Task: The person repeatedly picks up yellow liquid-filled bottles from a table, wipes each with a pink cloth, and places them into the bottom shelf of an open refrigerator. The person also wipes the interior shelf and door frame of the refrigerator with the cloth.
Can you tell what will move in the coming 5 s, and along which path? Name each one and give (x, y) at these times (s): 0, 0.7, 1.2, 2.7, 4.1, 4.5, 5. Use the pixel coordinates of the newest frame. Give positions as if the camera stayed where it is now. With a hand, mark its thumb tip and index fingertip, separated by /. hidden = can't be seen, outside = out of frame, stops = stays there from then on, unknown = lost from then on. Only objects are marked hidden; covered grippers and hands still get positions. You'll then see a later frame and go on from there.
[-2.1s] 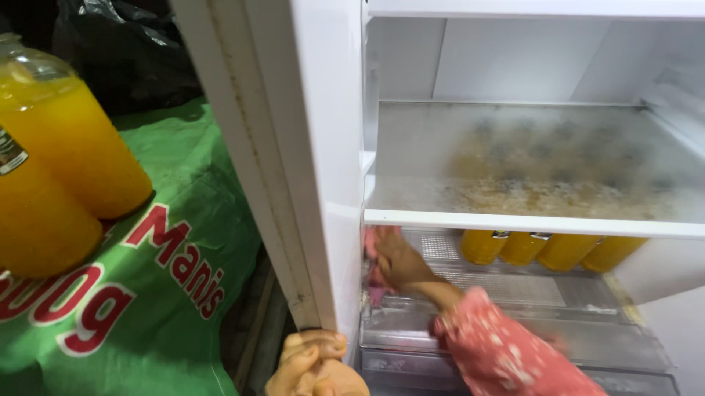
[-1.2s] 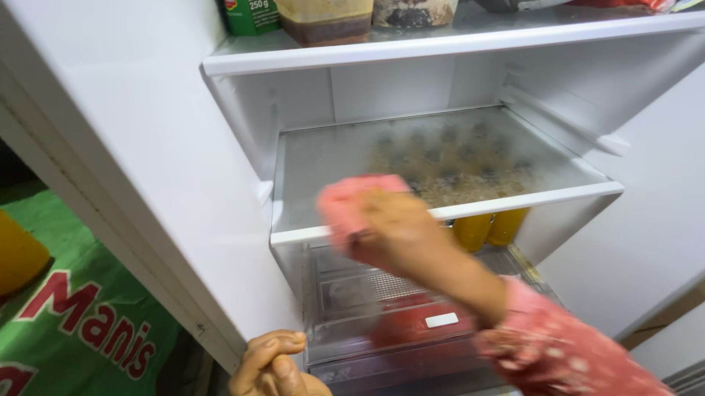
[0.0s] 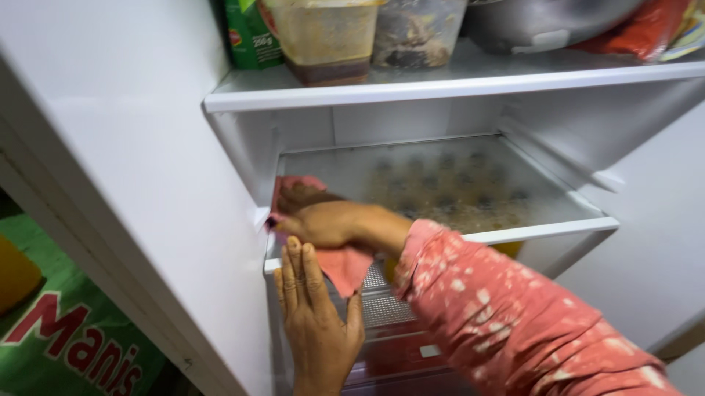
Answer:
pink and purple cloth: (331, 247) (491, 235) (585, 118) (304, 147) (283, 326) outside (428, 337)
left hand: (360, 288)/(308, 246) (361, 289)/(327, 250) (359, 290)/(326, 252) (344, 293)/(311, 253) outside/(162, 389) outside outside
right hand: (277, 222)/(270, 211) (496, 204)/(492, 197) (579, 157)/(581, 132) (304, 118)/(309, 126) outside/(266, 394) outside (423, 361)/(419, 348)

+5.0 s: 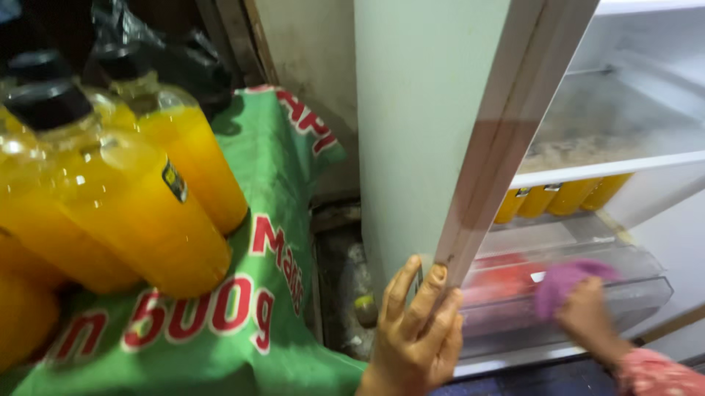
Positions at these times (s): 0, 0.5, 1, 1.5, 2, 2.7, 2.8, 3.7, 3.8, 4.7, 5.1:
pink and purple cloth: (567, 286) (494, 299) (518, 339) (434, 391) (580, 379) (634, 308) (582, 289) (513, 277) (507, 276) (550, 266) (537, 285)
yellow juice bottle with black cap: (138, 204) (138, 204) (138, 204) (147, 162) (508, 386) outside outside outside outside (542, 254) (541, 239)
left hand: (458, 313)/(458, 292) (461, 304)/(458, 287) (228, 201)/(62, 191) (208, 184)/(90, 146) outside/(435, 304) outside/(510, 317) outside/(514, 320) outside/(514, 368) outside/(525, 354) (531, 270)/(487, 237) (513, 271)/(483, 231)
right hand: (555, 305)/(553, 293) (492, 327)/(495, 311) (444, 346)/(434, 332) (454, 351)/(430, 336) outside/(490, 346) (625, 352)/(614, 294) (623, 320)/(595, 281) (484, 329)/(474, 306) (509, 337)/(501, 309) (536, 260)/(535, 249) (543, 252)/(546, 259)

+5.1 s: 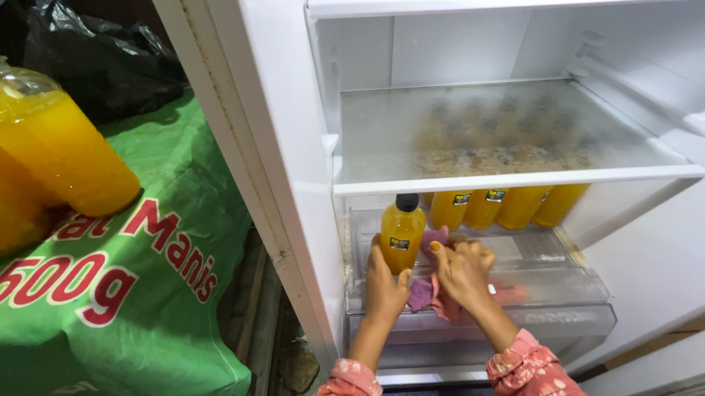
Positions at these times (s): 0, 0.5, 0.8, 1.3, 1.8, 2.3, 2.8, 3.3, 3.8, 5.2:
pink and purple cloth: (433, 280) (450, 264) (447, 251) (440, 237) (434, 227) (433, 229) (430, 228) (423, 229) hidden (298, 315)
yellow juice bottle with black cap: (402, 234) (399, 215) (394, 205) (398, 172) (396, 162) (396, 163) (393, 159) (385, 170) (373, 188) (373, 188)
yellow juice bottle with black cap: (64, 143) (64, 143) (64, 143) (64, 143) (64, 143) (64, 143) (64, 143) (64, 143) (64, 143) (100, 282)
left hand: (409, 270)/(376, 235) (406, 267)/(377, 234) (403, 271)/(376, 234) (402, 267)/(376, 235) (399, 270)/(378, 237) (395, 270)/(381, 240) (391, 264)/(381, 239) (398, 269)/(392, 256) (327, 315)/(328, 315) (167, 292)/(88, 267)
right hand: (434, 248)/(439, 254) (395, 250)/(418, 217) (393, 225)/(418, 201) (395, 198)/(399, 201) (391, 196)/(402, 192) (384, 203)/(396, 196) (376, 209)/(388, 197) (380, 237)/(389, 219) (350, 313)/(348, 300) (320, 293)/(298, 262)

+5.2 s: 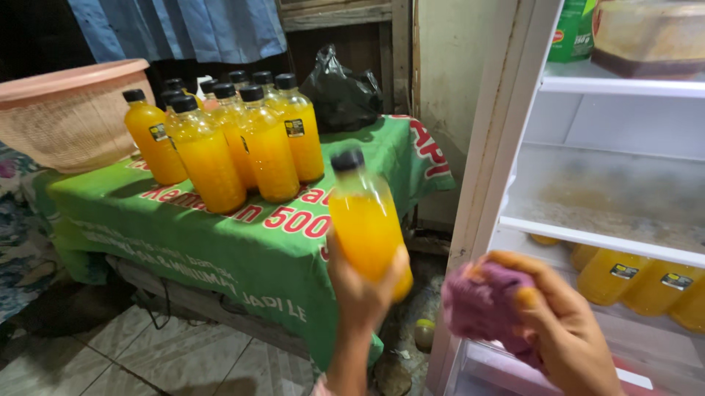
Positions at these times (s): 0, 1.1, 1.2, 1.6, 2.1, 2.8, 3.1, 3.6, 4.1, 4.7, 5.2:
pink and purple cloth: (490, 306) (579, 358) (566, 354) (510, 353) outside outside outside (560, 341) (553, 327) (540, 300) (535, 300)
yellow juice bottle with black cap: (369, 229) (526, 348) (531, 347) (462, 335) (456, 337) (541, 354) (549, 338) (550, 294) (574, 274) (573, 259) (574, 251)
left hand: (400, 252)/(356, 218) outside/(493, 308) (532, 377)/(492, 304) (495, 359)/(447, 292) (497, 376)/(421, 300) outside/(525, 327) (578, 377)/(523, 312) (563, 348)/(516, 290) (558, 375)/(522, 315) (552, 381)/(524, 322) (554, 385)/(528, 327)
right hand: (524, 292)/(494, 266) (581, 322)/(565, 285) (576, 327)/(566, 288) (522, 320)/(491, 297) (466, 317)/(432, 332) outside/(542, 349) outside/(539, 360) (542, 320)/(550, 291) (555, 294)/(600, 279) (554, 277)/(590, 282) (551, 277)/(572, 264)

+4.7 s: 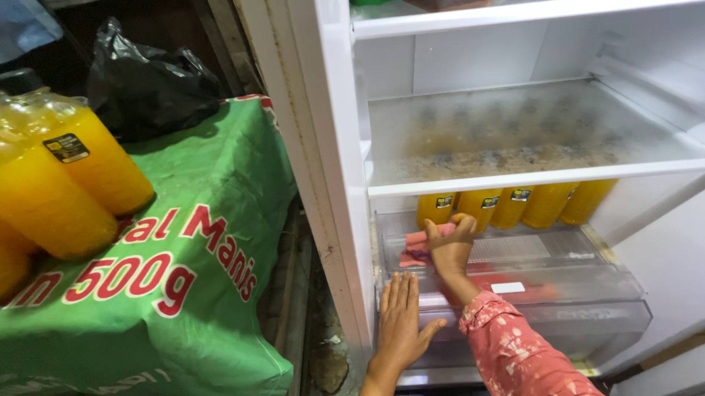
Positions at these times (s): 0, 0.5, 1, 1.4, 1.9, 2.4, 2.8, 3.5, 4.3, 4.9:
pink and purple cloth: (421, 246) (417, 248) (411, 246) (429, 258) (439, 260) (390, 361) (250, 380) (234, 342) (286, 333) (325, 304)
yellow juice bottle with black cap: (436, 201) (435, 194) (436, 184) stops
yellow juice bottle with black cap: (46, 192) (46, 192) (46, 192) (46, 192) (46, 192) (46, 192) (46, 192) (32, 174) (38, 166) (224, 289)
left hand: (443, 320)/(410, 275) (445, 323)/(415, 279) (444, 326)/(416, 279) (446, 325)/(416, 280) (446, 338)/(420, 289) outside/(363, 360) outside/(191, 361) (94, 219)/outside (78, 194)/outside (237, 366)/(155, 303)
right hand: (426, 222)/(454, 216) (425, 222)/(438, 205) (414, 220)/(418, 199) (440, 233)/(453, 230) (441, 233)/(454, 226) (397, 384)/(362, 355) (297, 355)/(273, 334) (254, 276)/(221, 297) (306, 273)/(266, 297) (344, 290)/(323, 247)

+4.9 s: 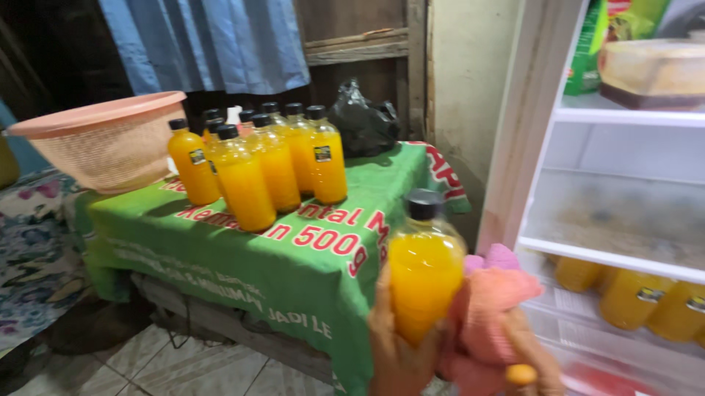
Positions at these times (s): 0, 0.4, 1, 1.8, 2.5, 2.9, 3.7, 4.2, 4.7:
pink and purple cloth: (485, 314) (568, 309) (569, 301) outside outside (619, 374) (653, 371) outside outside
yellow juice bottle with black cap: (424, 270) (508, 337) (538, 348) (555, 373) (559, 371) (578, 392) outside (571, 368) (561, 359)
left hand: (444, 313)/(398, 257) outside/(496, 311) outside/(527, 334) outside/(539, 360) outside/(554, 355) outside/(575, 374) outside/(599, 380) outside/(553, 352) (596, 393)/(544, 344)
right hand: (511, 304)/(489, 271) (527, 353)/(561, 265) (560, 299)/(546, 266) (597, 374)/(557, 355) (561, 387)/(543, 391) (643, 373)/(602, 354) (633, 375)/(623, 331) (601, 384)/(543, 378) outside/(590, 380)

